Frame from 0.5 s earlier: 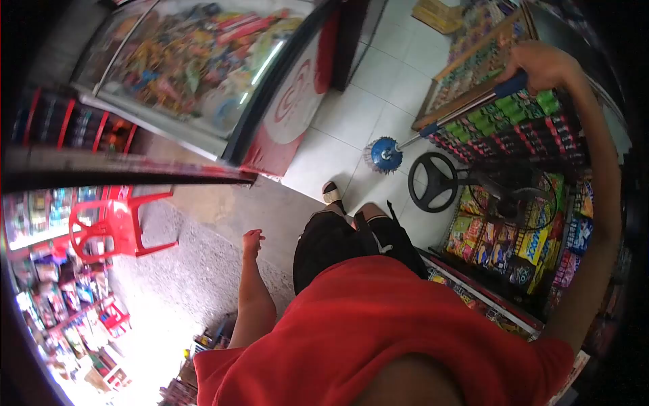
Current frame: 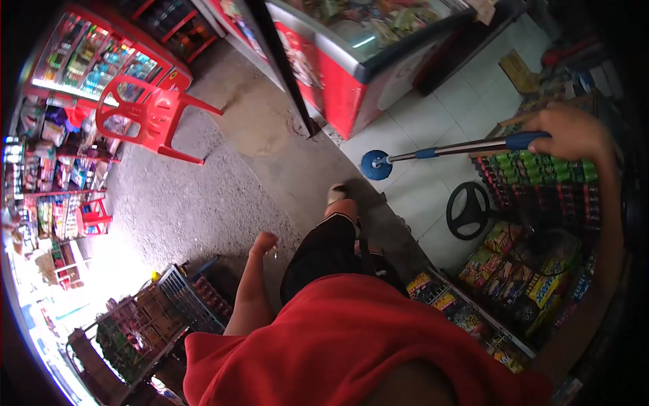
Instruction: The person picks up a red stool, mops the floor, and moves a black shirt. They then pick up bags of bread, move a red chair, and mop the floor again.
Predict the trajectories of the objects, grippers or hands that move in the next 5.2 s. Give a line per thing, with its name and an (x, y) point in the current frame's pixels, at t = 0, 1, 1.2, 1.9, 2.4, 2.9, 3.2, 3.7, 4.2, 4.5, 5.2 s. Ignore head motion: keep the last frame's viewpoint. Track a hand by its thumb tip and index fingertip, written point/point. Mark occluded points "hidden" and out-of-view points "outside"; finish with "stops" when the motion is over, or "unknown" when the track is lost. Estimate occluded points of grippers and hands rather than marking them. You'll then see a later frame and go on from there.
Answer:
blue spin mop with metal handle: (427, 153) (210, 117) (221, 111) (238, 90) (231, 62) (246, 82) (258, 94) (225, 55) (230, 61) (223, 50) (249, 72)
left hand: (279, 241)/(278, 246) (228, 130)/(231, 128) (229, 110)/(230, 111) (243, 84)/(243, 84) (228, 66)/(231, 60) (250, 95)/(251, 94) (254, 103)/(255, 103) (228, 65)/(228, 64) stops
right hand: (536, 150)/(532, 138) (190, 129)/(214, 105) (214, 177)/(233, 177) (220, 131)/(227, 131) (238, 95)/(240, 96) (244, 128)/(250, 126) (254, 146)/(262, 146) (235, 79)/(238, 78) (243, 91)/(245, 89) (233, 67)/(235, 67) (253, 107)/(258, 107)

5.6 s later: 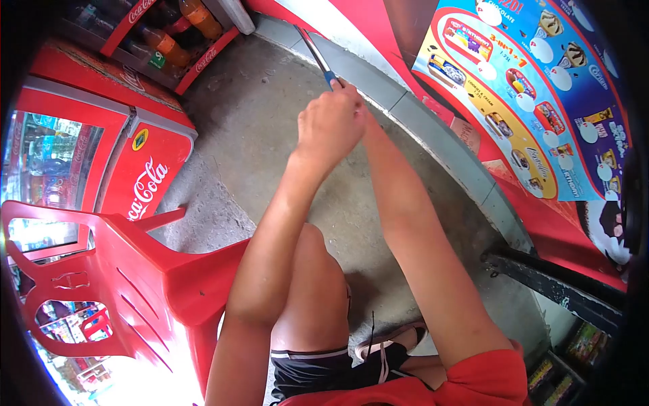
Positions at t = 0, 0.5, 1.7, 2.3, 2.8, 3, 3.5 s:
blue spin mop with metal handle: (314, 51) (404, 173) (406, 212) (403, 103) (421, 203) (438, 159) (452, 238)
left hand: (360, 109)/(355, 106) (346, 107)/(340, 106) (399, 129)/(391, 127) (422, 152)/(417, 146) (560, 207)/(578, 169) (548, 203)/(565, 159) (556, 329)/(590, 314)
right hand: (333, 83)/(331, 84) (437, 311)/(438, 304) (393, 351)/(393, 349) (405, 127)/(409, 115) (391, 330)/(396, 323) (420, 242)/(423, 236) (422, 304)/(418, 302)

